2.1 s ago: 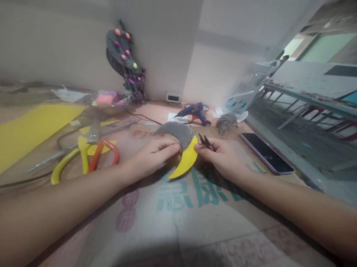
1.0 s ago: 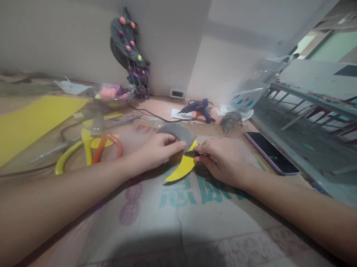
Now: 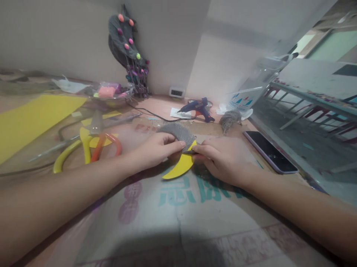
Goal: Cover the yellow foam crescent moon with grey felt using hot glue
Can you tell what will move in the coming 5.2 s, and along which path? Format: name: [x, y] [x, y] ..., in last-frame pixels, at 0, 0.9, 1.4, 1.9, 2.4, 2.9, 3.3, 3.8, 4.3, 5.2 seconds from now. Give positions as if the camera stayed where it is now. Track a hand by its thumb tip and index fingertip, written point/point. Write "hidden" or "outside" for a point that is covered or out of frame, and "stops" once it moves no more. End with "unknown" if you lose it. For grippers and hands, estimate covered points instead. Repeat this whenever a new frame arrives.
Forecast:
small black thread snips: [191, 152] [191, 153] [190, 153] [190, 153] [212, 140] [207, 145] [206, 145] [207, 143] [207, 141] [194, 151]
right hand: [197, 154]/[195, 153] [197, 154]/[193, 151] [195, 156]/[190, 151] [195, 157]/[192, 153] [199, 146]/[204, 141] [195, 148]/[198, 155] [195, 148]/[198, 155] [196, 147]/[200, 153] [196, 144]/[199, 151] [198, 156]/[195, 150]

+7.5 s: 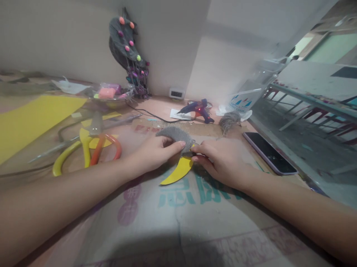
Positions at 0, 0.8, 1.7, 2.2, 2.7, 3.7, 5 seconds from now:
small black thread snips: [191, 154] [193, 153] [191, 156] [195, 155] [193, 154] [207, 146] [202, 145]
left hand: [186, 144]/[177, 158] [187, 143]/[178, 158] [187, 144]/[178, 159] [186, 142]/[180, 156] [186, 143]/[180, 157] [186, 148]/[179, 155] [192, 149]/[190, 137]
right hand: [195, 156]/[193, 153] [196, 154]/[193, 151] [195, 158]/[193, 156] [195, 162]/[194, 152] [195, 155]/[195, 153] [195, 147]/[197, 153] [192, 152]/[196, 158]

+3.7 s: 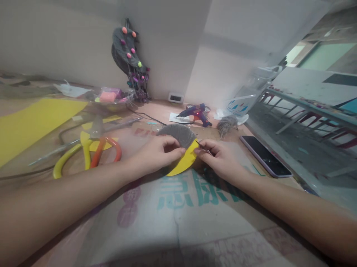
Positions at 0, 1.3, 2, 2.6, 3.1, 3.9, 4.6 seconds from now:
yellow crescent moon half wrapped in grey yarn: [189, 146] [190, 150] [192, 194] [180, 164] [189, 148] [184, 149] [180, 143]
small black thread snips: [205, 149] [200, 148] [209, 136] [200, 157] [205, 143] [202, 154] [196, 150]
left hand: [185, 151]/[178, 158] [190, 152]/[188, 140] [195, 179]/[187, 161] [189, 144]/[187, 135] [190, 150]/[186, 154] [188, 151]/[180, 157] [186, 145]/[179, 150]
right hand: [193, 150]/[195, 156] [191, 155]/[195, 161] [198, 139]/[199, 148] [189, 164]/[186, 163] [195, 149]/[196, 150] [193, 156]/[194, 159] [198, 154]/[194, 148]

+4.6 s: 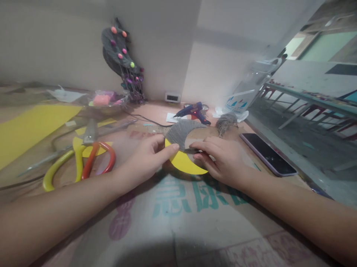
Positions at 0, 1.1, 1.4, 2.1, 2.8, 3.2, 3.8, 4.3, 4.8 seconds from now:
yellow crescent moon half wrapped in grey yarn: [175, 145] [177, 146] [176, 145] [177, 146] [177, 145] [181, 151] [180, 149] [179, 152] [175, 145]
small black thread snips: [193, 151] [194, 152] [193, 150] [192, 153] [197, 149] [205, 153] [205, 150] [200, 156] [196, 147]
left hand: [181, 146]/[175, 152] [182, 147]/[177, 154] [181, 146]/[176, 153] [182, 148]/[177, 155] [182, 146]/[176, 153] [185, 155]/[177, 163] [185, 151]/[181, 156] [187, 156]/[185, 161] [182, 146]/[175, 153]
right hand: [195, 156]/[191, 149] [196, 156]/[191, 152] [196, 156]/[191, 151] [193, 157]/[190, 152] [197, 153]/[193, 149] [189, 156]/[197, 160] [192, 152]/[192, 158] [189, 158]/[190, 165] [197, 150]/[191, 146]

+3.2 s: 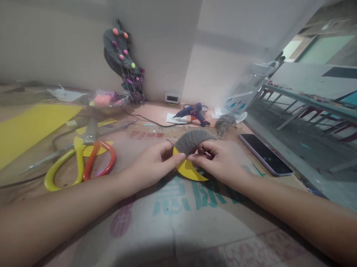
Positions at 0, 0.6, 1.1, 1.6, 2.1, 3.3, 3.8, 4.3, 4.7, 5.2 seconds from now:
yellow crescent moon half wrapped in grey yarn: [181, 151] [180, 149] [180, 152] [176, 145] [176, 145] [176, 145] [177, 146] [177, 147] [177, 146] [179, 149]
small black thread snips: [205, 153] [205, 150] [199, 156] [196, 147] [194, 152] [194, 152] [193, 152] [193, 153] [195, 150] [200, 149]
left hand: [185, 154]/[177, 163] [185, 151]/[181, 156] [187, 156]/[184, 161] [182, 146]/[176, 152] [183, 147]/[178, 152] [183, 148]/[178, 155] [184, 150]/[178, 157] [185, 151]/[180, 158] [187, 150]/[183, 155] [184, 152]/[180, 157]
right hand: [188, 156]/[196, 160] [192, 151]/[192, 158] [189, 158]/[190, 164] [197, 150]/[191, 146] [194, 157]/[189, 151] [195, 157]/[192, 153] [193, 157]/[192, 153] [193, 156]/[191, 154] [194, 156]/[192, 151] [189, 153]/[191, 155]

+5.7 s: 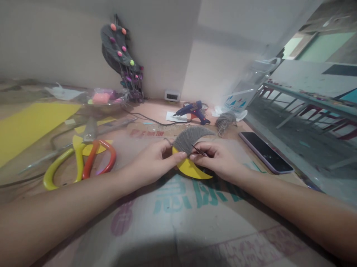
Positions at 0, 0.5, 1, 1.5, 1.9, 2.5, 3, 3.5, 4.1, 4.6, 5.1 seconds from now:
yellow crescent moon half wrapped in grey yarn: [181, 151] [181, 152] [180, 151] [176, 147] stops
small black thread snips: [201, 152] [200, 153] [200, 151] [196, 149] stops
left hand: [188, 154]/[187, 159] [188, 156]/[190, 157] [188, 157]/[188, 160] [183, 150]/[177, 154] [183, 150]/[176, 153] [184, 150]/[178, 154] [184, 152]/[181, 159] [183, 150]/[179, 155] stops
right hand: [189, 158]/[193, 162] [188, 158]/[194, 162] [190, 156]/[193, 160] [198, 153]/[192, 150] [196, 154]/[192, 150] [196, 153]/[192, 150] [196, 155]/[193, 153] [196, 155]/[192, 151] [194, 156]/[192, 153] [194, 156]/[191, 154] [196, 154]/[193, 152]

